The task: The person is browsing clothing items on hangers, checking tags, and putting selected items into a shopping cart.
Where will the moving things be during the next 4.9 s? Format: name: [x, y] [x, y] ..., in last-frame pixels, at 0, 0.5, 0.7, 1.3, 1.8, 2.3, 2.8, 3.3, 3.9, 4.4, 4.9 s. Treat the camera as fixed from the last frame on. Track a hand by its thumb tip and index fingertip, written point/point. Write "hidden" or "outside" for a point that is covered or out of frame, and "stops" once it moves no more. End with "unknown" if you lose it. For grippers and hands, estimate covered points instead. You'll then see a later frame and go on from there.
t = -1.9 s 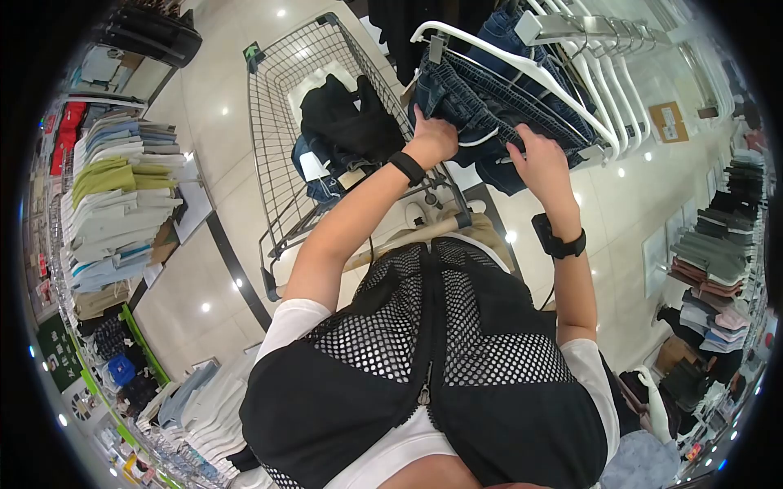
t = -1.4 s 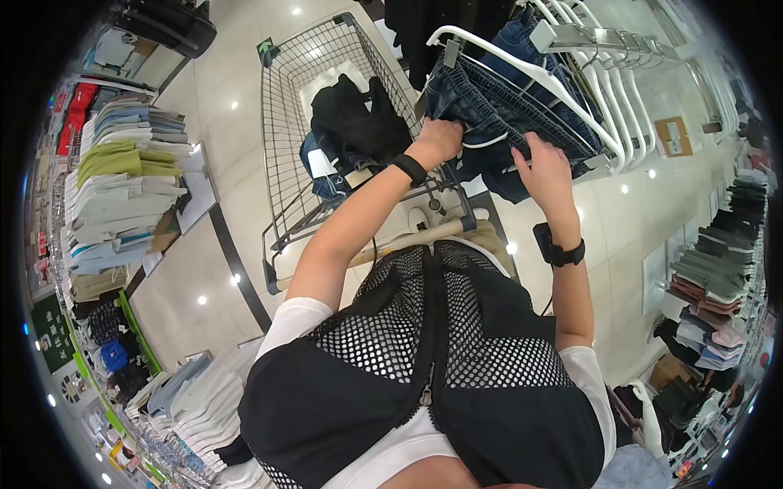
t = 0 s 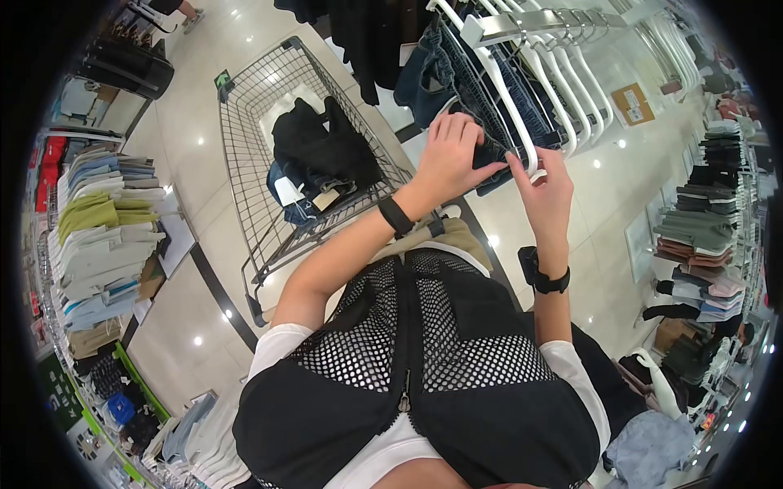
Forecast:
blue denim shorts with elastic waistband: [453, 88] [450, 104] [448, 107] [449, 123] [452, 131] [446, 131] [447, 132] [450, 172] [451, 167] [481, 190] [448, 186]
white clip hanger: [492, 71] [491, 71] [491, 67] [504, 84] [511, 91] [508, 89] [514, 87] [496, 76] [491, 66] stops
left hand: [499, 170]/[495, 140] [496, 175]/[484, 156] [489, 176]/[480, 161] [468, 188]/[468, 174] [465, 201]/[472, 186] [466, 205]/[472, 191] [465, 201]/[469, 190] [478, 183]/[462, 184] [486, 180]/[472, 182] [499, 202]/[482, 197] [425, 223]/[404, 229]
right hand: [513, 159]/[530, 146] [508, 154]/[526, 165] [510, 156]/[524, 165] [574, 120]/[534, 118] [474, 81]/[473, 73] [439, 55]/[457, 56] [447, 53]/[457, 60] [457, 57]/[455, 65] [476, 156]/[455, 141] [495, 187]/[485, 172] [461, 175]/[461, 166]

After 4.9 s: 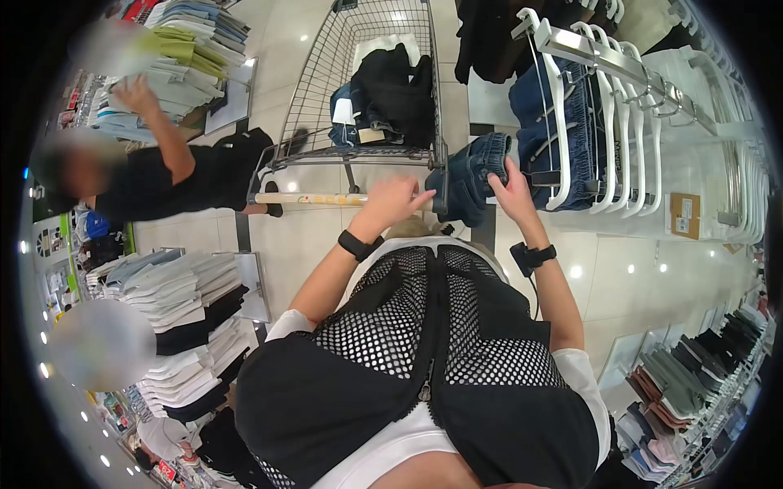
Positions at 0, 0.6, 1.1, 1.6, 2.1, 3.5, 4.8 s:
blue denim shorts with elastic waistband: [472, 176] [431, 170] [412, 161] [411, 153] stops
wire shopping cart: [373, 95] [363, 98] [355, 98] [356, 91] [359, 89] stops
left hand: [433, 194]/[413, 191] [421, 214]/[402, 205] [401, 217]/[388, 205] [393, 205]/[378, 193] [394, 205]/[379, 193] [397, 204]/[390, 193] [379, 186]/[367, 186]
right hand: [489, 173]/[495, 167] [440, 166]/[441, 146] [414, 169]/[423, 147] [421, 168]/[428, 135] [422, 166]/[429, 135] [420, 158]/[433, 137] [416, 155]/[434, 137]

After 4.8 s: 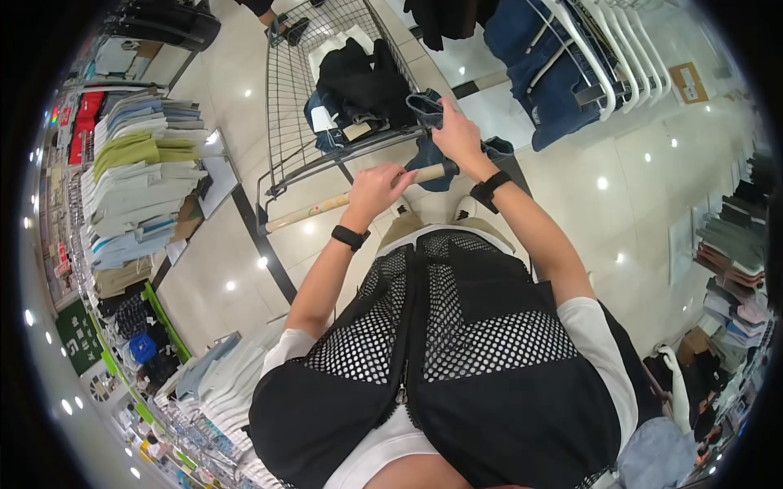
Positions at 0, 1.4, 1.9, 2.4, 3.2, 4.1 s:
blue denim shorts with elastic waistband: [429, 130] [396, 109] [393, 100] [392, 87] [380, 62] [350, 39]
wire shopping cart: [343, 95] [318, 84] [318, 74] [318, 66] [310, 52] [295, 41]
left hand: [414, 175]/[400, 180] [361, 148]/[354, 157] [358, 137]/[355, 142] [366, 130]/[356, 133] [353, 102]/[343, 102] [311, 80]/[302, 84]
right hand: [432, 129]/[439, 105] [399, 105]/[413, 80] [397, 93]/[408, 72] [396, 84]/[406, 64] [383, 58]/[392, 40] [361, 24]/[376, 18]

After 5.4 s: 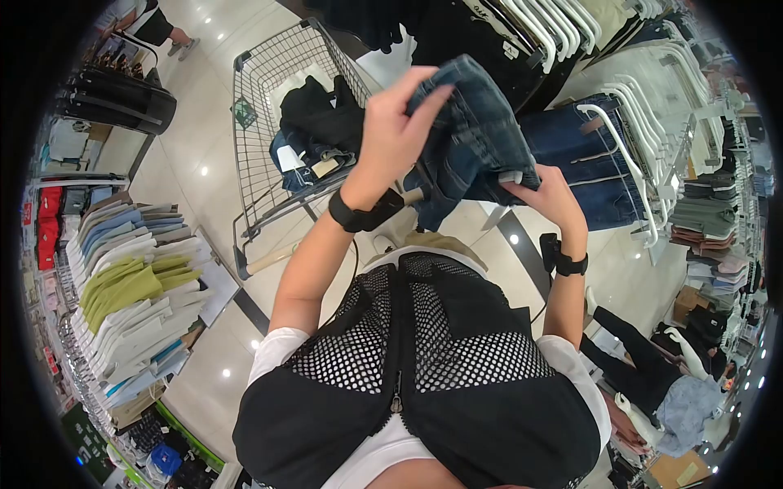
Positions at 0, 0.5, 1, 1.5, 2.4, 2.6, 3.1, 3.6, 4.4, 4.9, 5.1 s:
blue denim shorts with elastic waistband: [471, 134] [509, 130] [498, 129] [527, 124] [466, 73] [438, 93] [431, 128] [358, 123] [320, 135] [319, 130] [321, 67]
left hand: [446, 91]/[444, 77] [497, 123]/[484, 118] [444, 51]/[452, 57] [502, 79]/[494, 76] [428, 40]/[436, 37] [381, 49]/[390, 49] [408, 130]/[387, 79] [344, 132]/[331, 104] [305, 135]/[297, 131] [329, 139]/[313, 115] [348, 154]/[342, 135]
right hand: [505, 185]/[509, 172] [529, 128]/[522, 132] [557, 142]/[549, 143] [557, 121]/[544, 118] [491, 135]/[496, 78] [471, 139]/[464, 124] [424, 108]/[421, 101] [357, 109]/[356, 90] [399, 171]/[398, 146] [408, 161]/[410, 146] [400, 152]/[402, 146]

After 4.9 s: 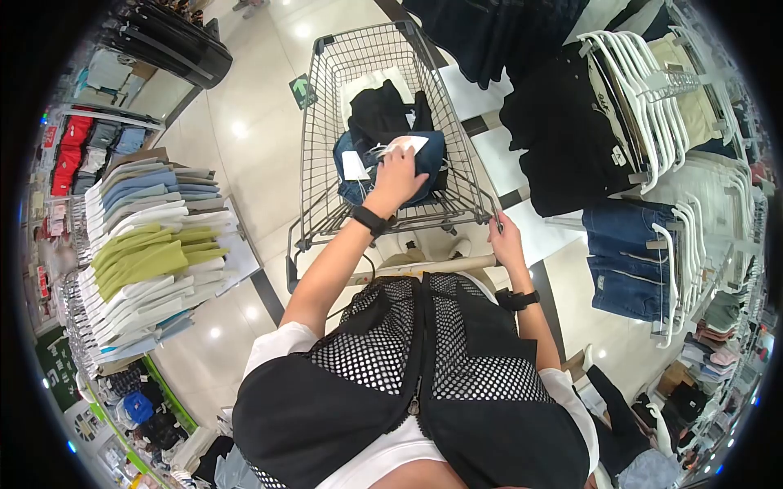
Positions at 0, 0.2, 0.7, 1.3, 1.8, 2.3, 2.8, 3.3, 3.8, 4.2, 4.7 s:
blue denim shorts with elastic waistband: [414, 164] [402, 74] stops
wire shopping cart: [384, 147] [379, 141] [367, 123] [362, 106] [358, 85] [347, 64] [333, 46] [332, 19] outside outside outside
left hand: [422, 177]/[412, 146] [446, 208]/[443, 185] [440, 237]/[433, 226] [431, 191]/[419, 193] [417, 151]/[403, 165] [394, 115]/[379, 130] [373, 89]/[355, 104] [357, 57]/[340, 69] [344, 30]/[333, 40] [343, 23]/[332, 32] [339, 18]/[328, 27]
right hand: [490, 221]/[494, 205] [486, 210]/[486, 203] [471, 184]/[471, 178] [461, 155]/[462, 149] [452, 127]/[451, 117] [436, 101]/[435, 83] [418, 78]/[413, 74] [393, 46]/[395, 47] [382, 24]/[384, 28] [383, 16]/[382, 22] [379, 10]/[379, 14]

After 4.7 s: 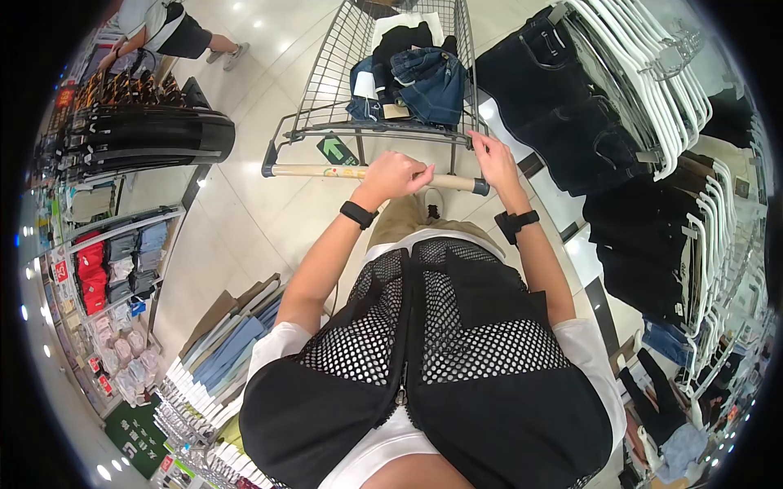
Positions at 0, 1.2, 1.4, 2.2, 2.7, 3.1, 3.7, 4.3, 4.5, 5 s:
wire shopping cart: [399, 78] [397, 43] [400, 40] [423, 22] [444, 14] [459, 10] [469, 8] stops
left hand: [432, 169]/[416, 178] [388, 101]/[383, 105] [387, 93]/[383, 95] [403, 45]/[382, 46] [425, 31]/[405, 29] [443, 32]/[432, 27] [525, 22]/[528, 20] [572, 45]/[592, 23] [570, 47]/[587, 20] [562, 61]/[558, 57]
right hand: [476, 136]/[469, 131] [449, 75]/[441, 89] [451, 71]/[441, 83] [430, 70]/[453, 58] [458, 56]/[475, 40] [468, 52]/[486, 36] [510, 59]/[519, 64] [537, 62]/[551, 69] [542, 67]/[550, 71] [572, 92]/[593, 94]

